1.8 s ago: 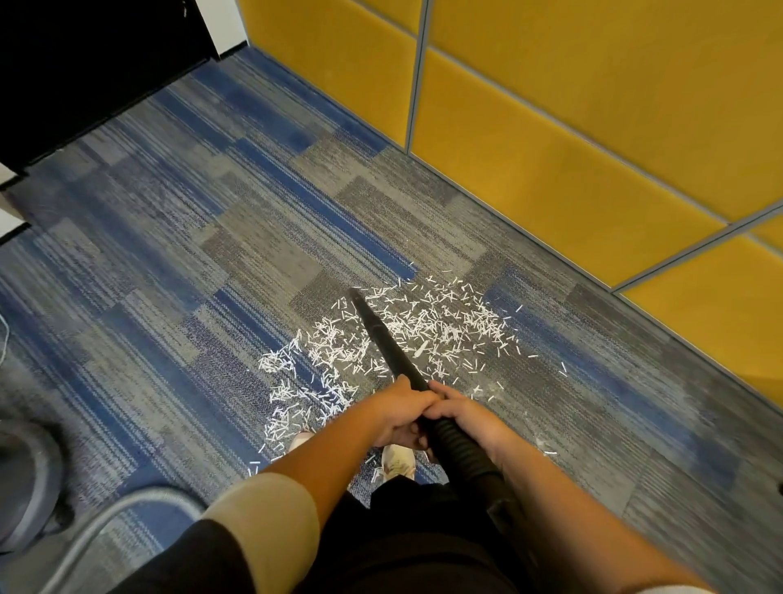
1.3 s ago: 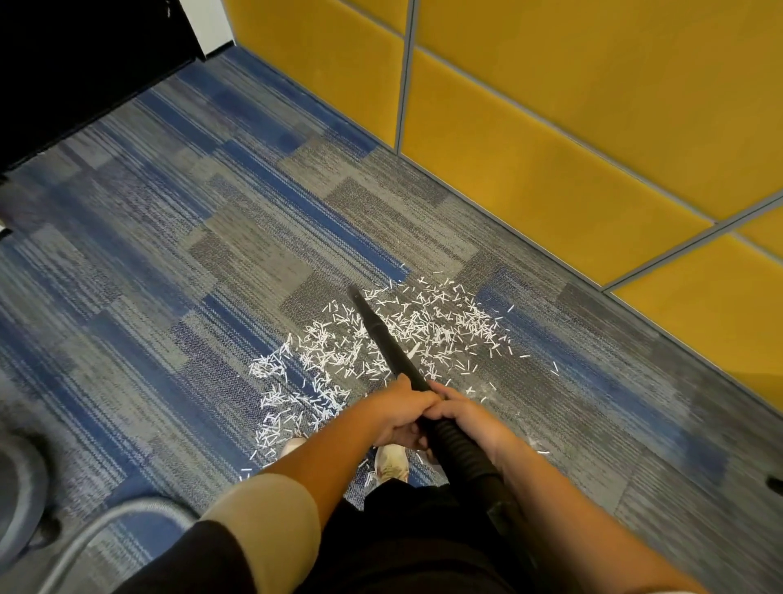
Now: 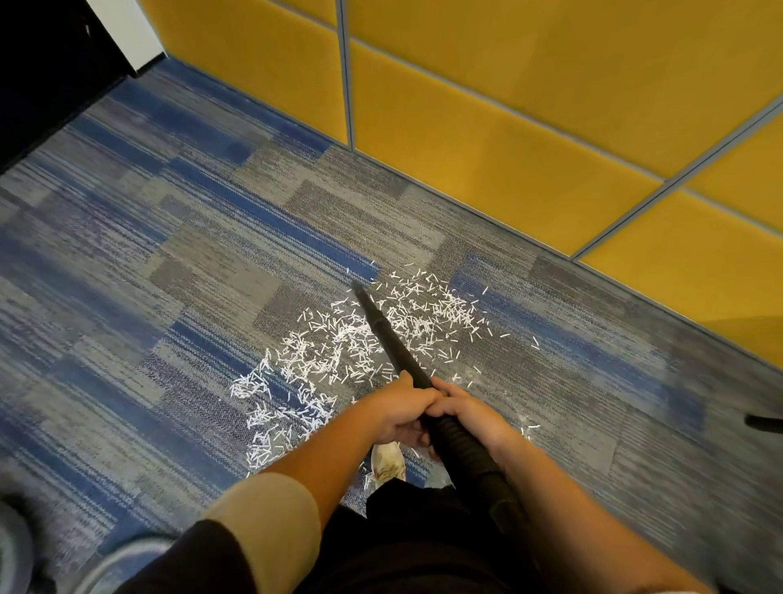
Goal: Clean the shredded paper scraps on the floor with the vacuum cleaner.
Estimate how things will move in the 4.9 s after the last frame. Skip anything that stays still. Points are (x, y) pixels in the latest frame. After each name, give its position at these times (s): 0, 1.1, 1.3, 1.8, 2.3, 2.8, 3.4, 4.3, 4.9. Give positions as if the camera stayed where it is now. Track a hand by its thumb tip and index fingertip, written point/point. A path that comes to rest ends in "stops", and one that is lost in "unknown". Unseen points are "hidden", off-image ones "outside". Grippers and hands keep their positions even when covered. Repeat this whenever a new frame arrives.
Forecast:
black vacuum cleaner wand: (416, 374) (410, 342) (415, 339) (397, 360) (419, 382) (427, 346) (428, 334) (399, 279) (404, 270)
left hand: (438, 397)/(428, 387) (433, 364)/(405, 336) (436, 357)/(410, 332) (421, 384)/(403, 363) (442, 409)/(420, 379) (444, 372)/(431, 346) (450, 356)/(424, 329) (419, 301)/(402, 288) (424, 294)/(406, 279)
right hand: (425, 417)/(418, 386) (419, 382)/(416, 350) (421, 376)/(418, 345) (406, 406)/(396, 374) (429, 428)/(426, 388) (433, 391)/(429, 359) (443, 381)/(427, 362) (411, 308)/(405, 290) (414, 302)/(405, 281)

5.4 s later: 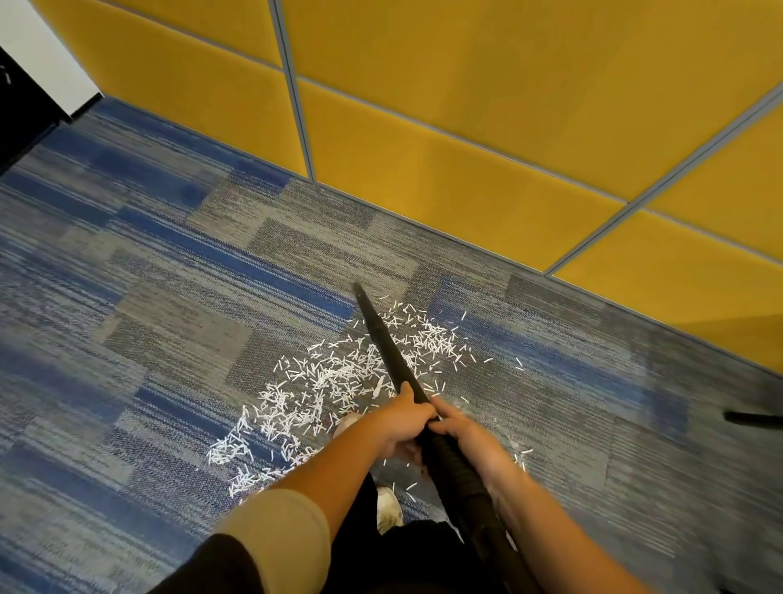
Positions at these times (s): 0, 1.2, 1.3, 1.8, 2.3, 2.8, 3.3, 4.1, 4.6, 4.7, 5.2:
black vacuum cleaner wand: (409, 383) (450, 449) (448, 450) (463, 458) (470, 449) (481, 456) (493, 458) (427, 462) (425, 475) (420, 478) (463, 480)
left hand: (431, 408)/(409, 377) (479, 486)/(457, 438) (478, 486)/(456, 438) (488, 498)/(467, 447) (497, 493)/(478, 442) (507, 498)/(488, 448) (519, 505)/(499, 453) (457, 496)/(432, 451) (458, 511)/(431, 461) (456, 514)/(430, 465) (494, 527)/(472, 473)
right hand: (425, 430)/(415, 397) (466, 507)/(453, 464) (466, 507)/(454, 465) (474, 513)/(464, 470) (483, 509)/(475, 466) (493, 513)/(485, 471) (505, 517)/(495, 473) (448, 519)/(432, 475) (445, 529)/(433, 483) (445, 533)/(430, 485) (483, 542)/(468, 497)

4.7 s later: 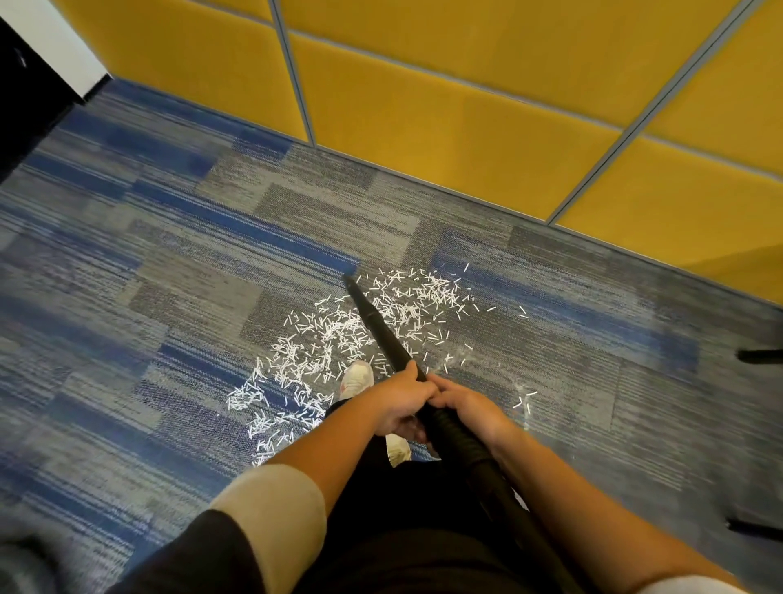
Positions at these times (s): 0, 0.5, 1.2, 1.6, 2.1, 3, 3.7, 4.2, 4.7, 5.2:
black vacuum cleaner wand: (405, 365) (444, 366) (459, 367) (456, 368) (458, 364) (460, 359) (406, 359) (437, 368) (453, 358) (459, 352)
left hand: (436, 390)/(416, 359) (472, 400)/(456, 366) (485, 402)/(466, 363) (483, 404)/(463, 367) (486, 401)/(467, 364) (482, 400)/(469, 361) (412, 404)/(421, 366) (447, 415)/(448, 375) (464, 402)/(461, 363) (470, 387)/(473, 355)
right hand: (426, 405)/(415, 373) (462, 413)/(450, 381) (473, 413)/(464, 380) (471, 415)/(462, 383) (474, 414)/(466, 381) (470, 411)/(467, 379) (395, 409)/(407, 380) (430, 418)/(440, 388) (450, 404)/(457, 376) (455, 393)/(463, 367)

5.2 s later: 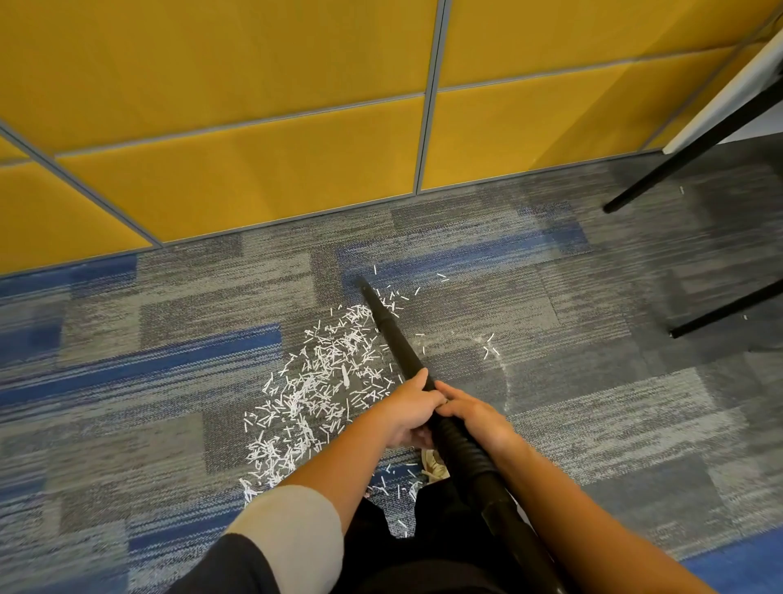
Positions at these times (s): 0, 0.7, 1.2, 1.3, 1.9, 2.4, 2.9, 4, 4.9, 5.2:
black vacuum cleaner wand: (416, 372) (441, 357) (477, 364) (478, 366) (493, 376) (498, 374) (469, 389) (437, 424) (488, 462) (491, 464)
left hand: (443, 398)/(428, 365) (465, 381)/(461, 358) (501, 393)/(496, 368) (504, 396)/(499, 371) (514, 405)/(511, 379) (518, 403)/(513, 378) (490, 423)/(486, 394) (461, 458)/(461, 422) (511, 513)/(512, 468) (520, 508)/(515, 469)
right hand: (435, 413)/(427, 382) (458, 396)/(453, 373) (492, 407)/(485, 376) (493, 410)/(487, 378) (507, 420)/(501, 386) (510, 418)/(506, 385) (483, 439)/(479, 402) (454, 477)/(443, 435) (502, 529)/(497, 478) (511, 525)/(502, 477)

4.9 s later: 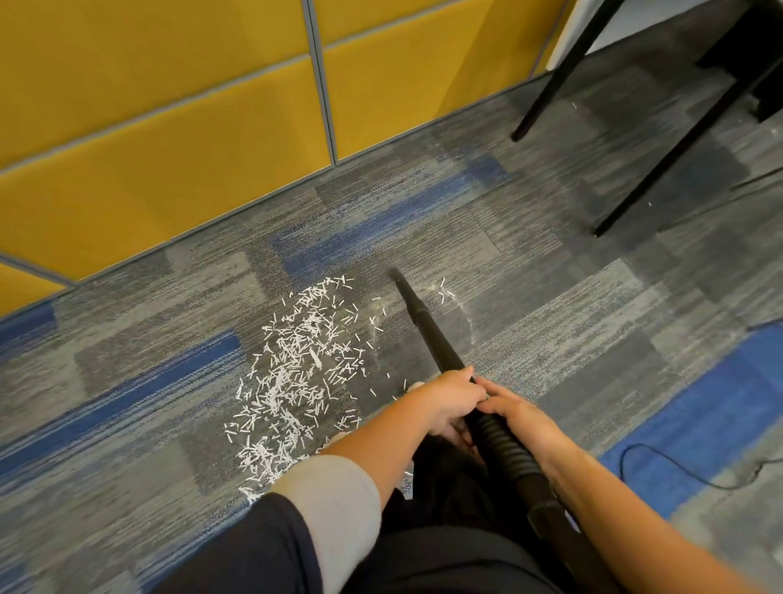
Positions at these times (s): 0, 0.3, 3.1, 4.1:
black vacuum cleaner wand: (450, 364) (454, 365) (594, 404) (455, 383)
left hand: (480, 397)/(474, 365) (486, 391)/(477, 365) (663, 450)/(621, 406) (498, 391)/(459, 377)
right hand: (475, 412)/(462, 375) (482, 406)/(466, 373) (633, 455)/(606, 426) (488, 416)/(475, 405)

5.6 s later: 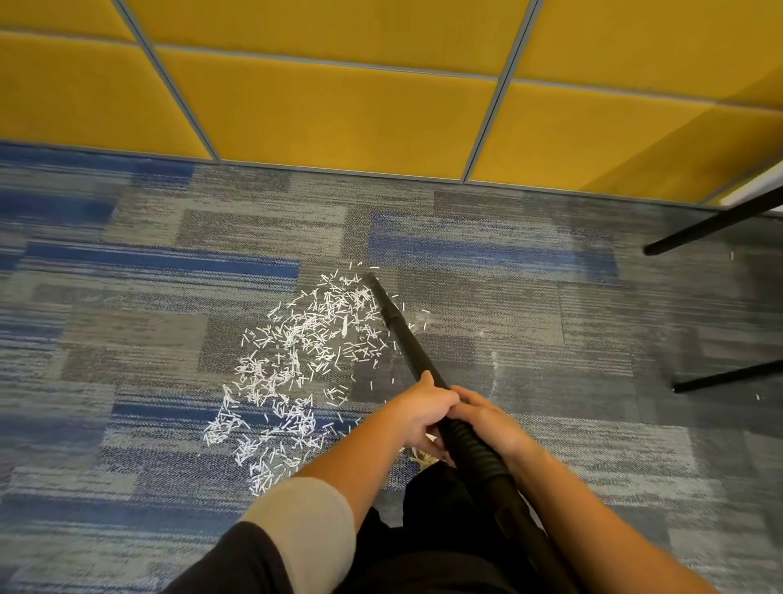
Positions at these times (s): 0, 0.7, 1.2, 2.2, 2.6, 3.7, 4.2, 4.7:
black vacuum cleaner wand: (426, 371) (428, 359) (416, 343) (402, 346) (394, 350) (409, 354) (392, 362) (351, 383)
left hand: (457, 405)/(430, 368) (458, 391)/(442, 358) (440, 369)/(425, 342) (430, 373)/(414, 345) (424, 376)/(410, 349) (437, 380)/(427, 351) (421, 384)/(409, 357) (381, 399)/(369, 373)
right hand: (438, 415)/(437, 389) (443, 403)/(444, 392) (429, 383)/(424, 370) (421, 387)/(416, 372) (414, 392)/(408, 375) (426, 394)/(421, 379) (411, 402)/(405, 387) (375, 422)/(369, 407)

